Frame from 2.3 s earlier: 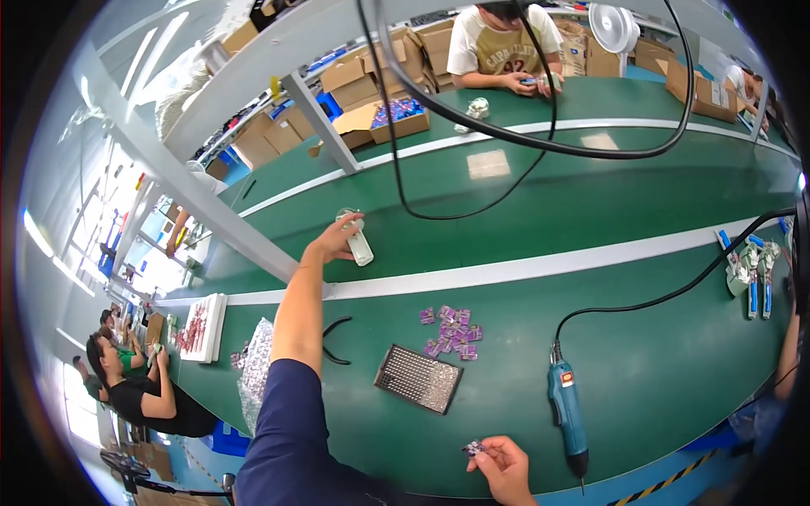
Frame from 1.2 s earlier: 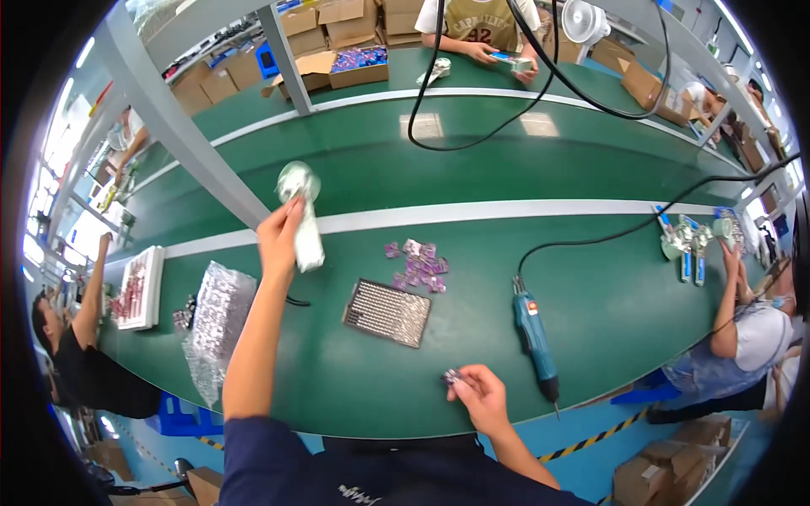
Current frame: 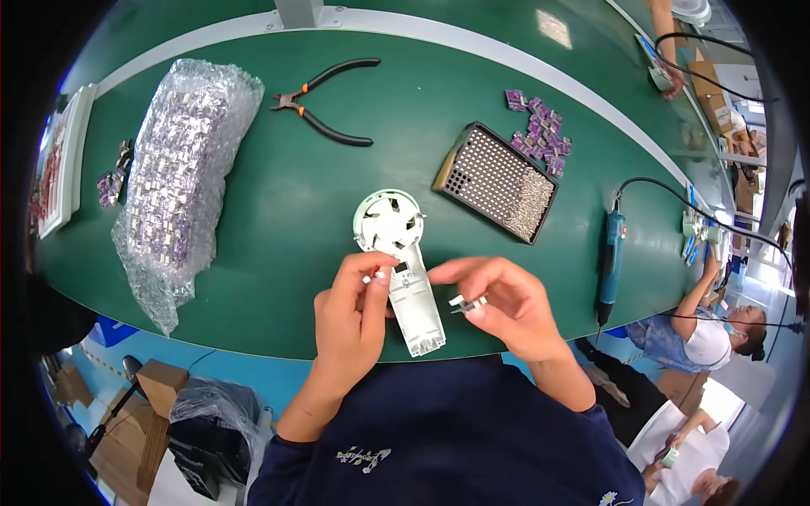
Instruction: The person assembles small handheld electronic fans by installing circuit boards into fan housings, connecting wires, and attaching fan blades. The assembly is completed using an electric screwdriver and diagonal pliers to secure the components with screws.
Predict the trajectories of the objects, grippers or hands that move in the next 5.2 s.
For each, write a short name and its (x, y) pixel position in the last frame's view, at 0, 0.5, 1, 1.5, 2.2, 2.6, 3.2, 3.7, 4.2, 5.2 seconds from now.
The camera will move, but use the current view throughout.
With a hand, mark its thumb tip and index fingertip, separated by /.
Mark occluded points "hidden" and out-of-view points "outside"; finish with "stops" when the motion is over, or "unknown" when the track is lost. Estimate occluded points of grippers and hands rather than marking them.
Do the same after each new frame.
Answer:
white and pale green handheld fan housing: (404, 264) (406, 266) (404, 266) (399, 263) (398, 261) (395, 261) (391, 257) (372, 250) (374, 248) (351, 249)
small purple circuit board: (466, 304) (450, 281) (434, 278) (408, 280) (401, 276) (401, 276) (393, 275) (379, 263) (378, 256) (350, 252)
left hand: (382, 270)/(388, 260) (385, 274)/(390, 264) (382, 275)/(388, 263) (381, 279)/(383, 263) (393, 282)/(382, 261) (395, 283)/(381, 263) (390, 280)/(378, 263) (365, 272)/(367, 254) (372, 260)/(372, 243) (350, 254)/(355, 228)
right hand: (463, 304)/(463, 283) (453, 289)/(442, 257) (435, 294)/(427, 257) (422, 292)/(413, 256) (421, 285)/(411, 261) (425, 280)/(412, 259) (420, 278)/(405, 256) (390, 281)/(384, 257) (392, 275)/(388, 248) (414, 283)/(414, 267)

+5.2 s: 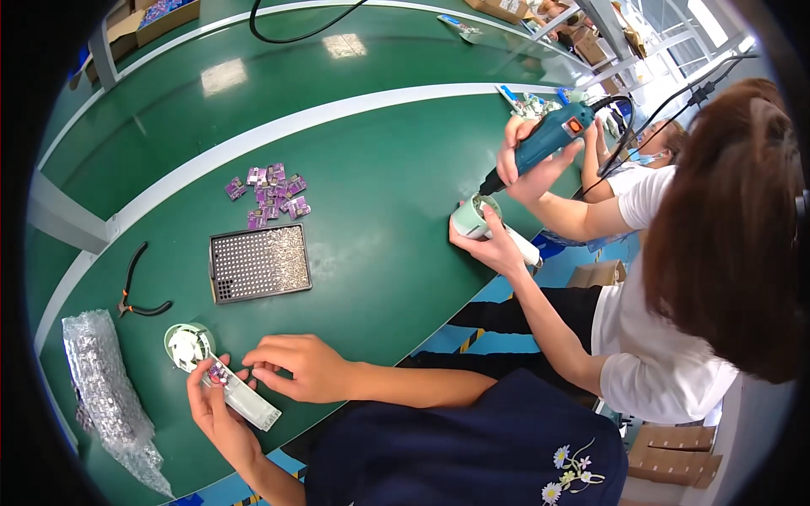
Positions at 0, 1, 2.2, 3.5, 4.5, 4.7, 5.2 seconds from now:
white and pale green handheld fan housing: (218, 373) (236, 356) (177, 365) (175, 376) stops
small purple circuit board: (219, 376) (241, 360) (179, 367) (179, 380) stops
small purple circuit board: hidden hidden hidden (66, 383) (264, 360) (285, 374) (284, 390)
left hand: (212, 379)/(207, 359) (234, 364)/(232, 348) (174, 370)/(169, 348) (71, 388)/(64, 382) (253, 366)/(252, 358) (280, 380)/(277, 371) (285, 400)/(273, 393)
right hand: (259, 373)/(250, 362) (273, 364)/(263, 358) unknown

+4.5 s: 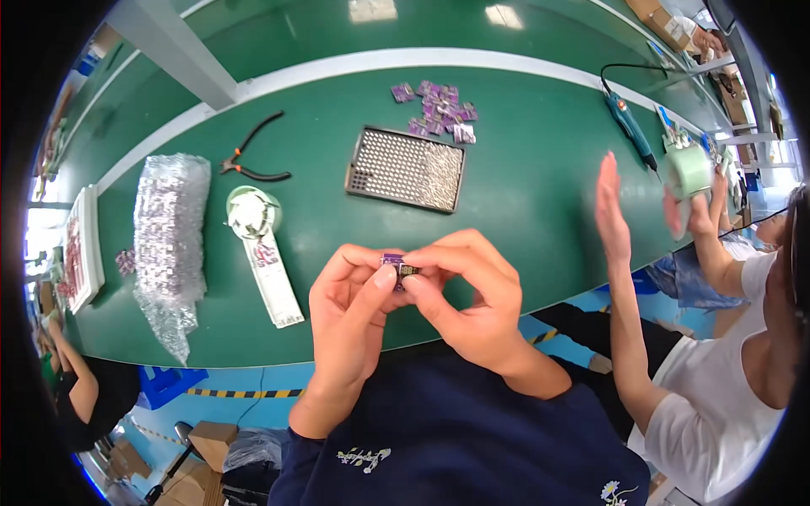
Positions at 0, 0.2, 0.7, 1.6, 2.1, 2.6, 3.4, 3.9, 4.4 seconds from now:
small purple circuit board: (396, 267) (411, 290) (402, 306) (285, 313) (322, 326) (342, 320) (361, 297) (368, 297) (369, 296)
black and orange diagonal pliers: (251, 154) (251, 154) (251, 154) (273, 127) (319, 269) (360, 299) (417, 312) stops
left hand: (379, 268)/(380, 261) (401, 295)/(401, 284) (396, 317)/(388, 304) (269, 315)/(274, 303) (303, 330)/(300, 320) (336, 331)/(320, 324) (352, 302)/(344, 280) (356, 301)/(353, 280) (356, 297)/(358, 279)
right hand: (406, 285)/(406, 252) (425, 298)/(423, 277) (423, 316)/(418, 303) (308, 137)/(276, 104) (326, 301)/(322, 282) (359, 323)/(352, 309) (419, 339)/(407, 301) (418, 337)/(409, 307) (418, 332)/(409, 312)

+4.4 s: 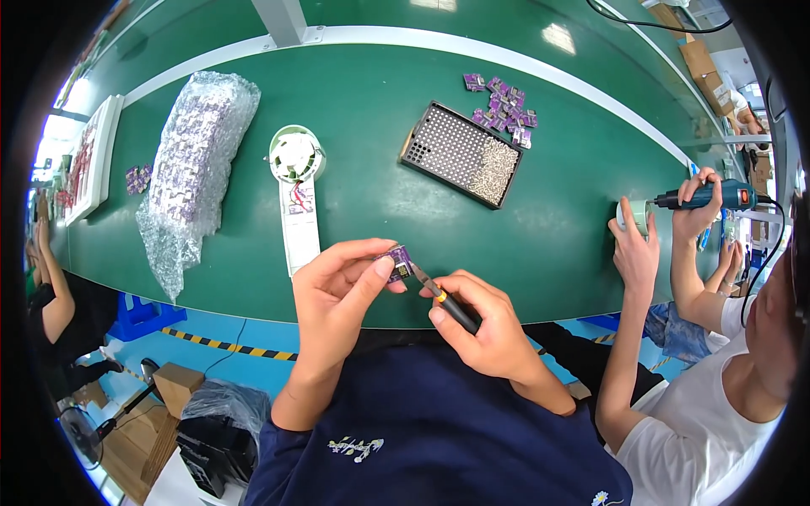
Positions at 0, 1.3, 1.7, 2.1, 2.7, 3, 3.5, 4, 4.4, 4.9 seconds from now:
small purple circuit board: (397, 263) (382, 123) (423, 96) (455, 78) stops
small purple circuit board: hidden (191, 133) (191, 133) (191, 133) (165, 127) (375, 223) (438, 266) (432, 277) (420, 256) (415, 261)
black and orange diagonal pliers: (439, 295) (544, 21) (567, 153) (539, 251) (500, 254) (455, 243) (495, 245) (487, 258) (485, 267) (469, 276)
left hand: (384, 262)/(390, 243) (361, 111)/(375, 95) (467, 78)/(459, 76) (144, 127)/(145, 112) (162, 145)/(156, 117) (382, 254)/(363, 178) (436, 287)/(431, 253) (419, 283)/(425, 254) (410, 261)/(403, 233) (410, 265)/(411, 238)
right hand: (435, 312)/(430, 290) (512, 30)/(516, 31) (551, 165)/(547, 129) (513, 257)/(522, 217) (484, 269)/(486, 227) (433, 273)/(426, 228) (461, 270)/(463, 241) (452, 282)/(457, 259) (471, 288)/(466, 250) (471, 296)/(461, 266)

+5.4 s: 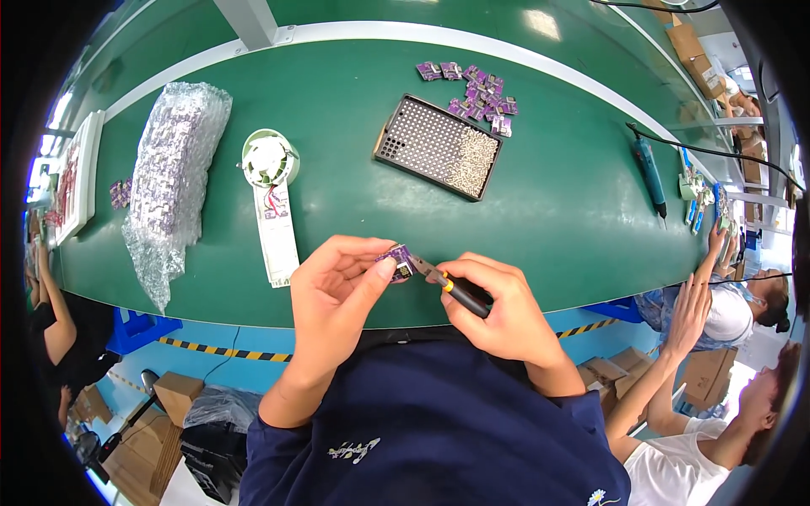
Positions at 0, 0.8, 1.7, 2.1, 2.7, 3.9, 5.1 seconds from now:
small purple circuit board: (396, 263) (378, 233) (459, 77) hidden hidden (453, 63) (453, 63)
black and orange diagonal pliers: (447, 283) (506, 176) (529, 35) (517, 33) (540, 40) (348, 102) (312, 54)
left hand: (388, 261)/(389, 243) (376, 228)/(380, 212) (461, 64)/(460, 58) (489, 18)/(479, 14) outside (256, 215)/(250, 191) (130, 175)/(123, 177)
right hand: (453, 298)/(441, 277) (503, 190)/(489, 182) (527, 51)/(538, 32) (520, 55)/(525, 30) (538, 64)/(556, 38) (345, 121)/(358, 91) (305, 62)/(314, 38)

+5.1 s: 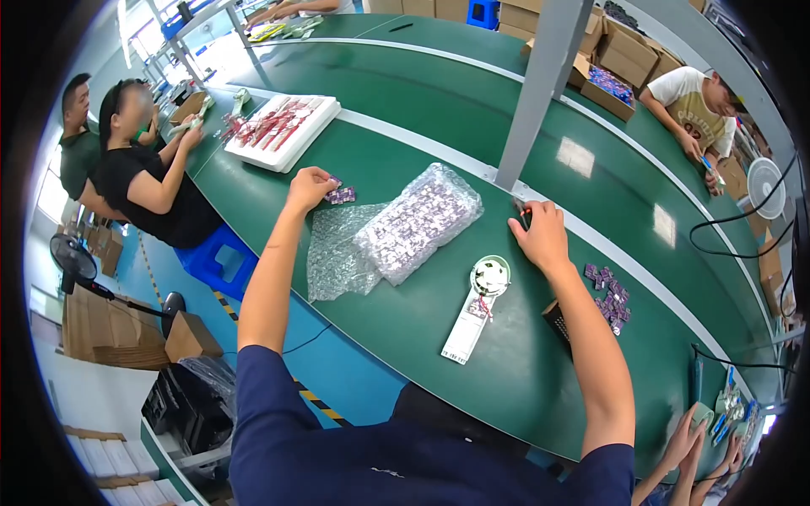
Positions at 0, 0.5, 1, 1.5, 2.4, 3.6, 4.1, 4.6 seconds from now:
strip of joined purple circuit boards: (333, 185) (482, 336) (542, 375) (535, 375) (519, 358) (529, 359) (532, 330) (557, 356)
black and orange diagonal pliers: (524, 215) (559, 365) (554, 411) (550, 411) (616, 221) (635, 244) (531, 213) (554, 247)
left hand: (333, 181)/(324, 175) (480, 339)/(492, 314) (541, 373)/(545, 363) (536, 372)/(539, 364) (521, 361)/(523, 352) (533, 361)/(537, 354) (530, 335)/(536, 321) (555, 356)/(559, 343)
right hand: (517, 219)/(530, 204) (550, 375)/(541, 344) (542, 420)/(548, 397) (537, 416)/(533, 406) (619, 228)/(626, 226) (637, 247)/(645, 237) (528, 228)/(539, 211) (572, 377)/(582, 355)

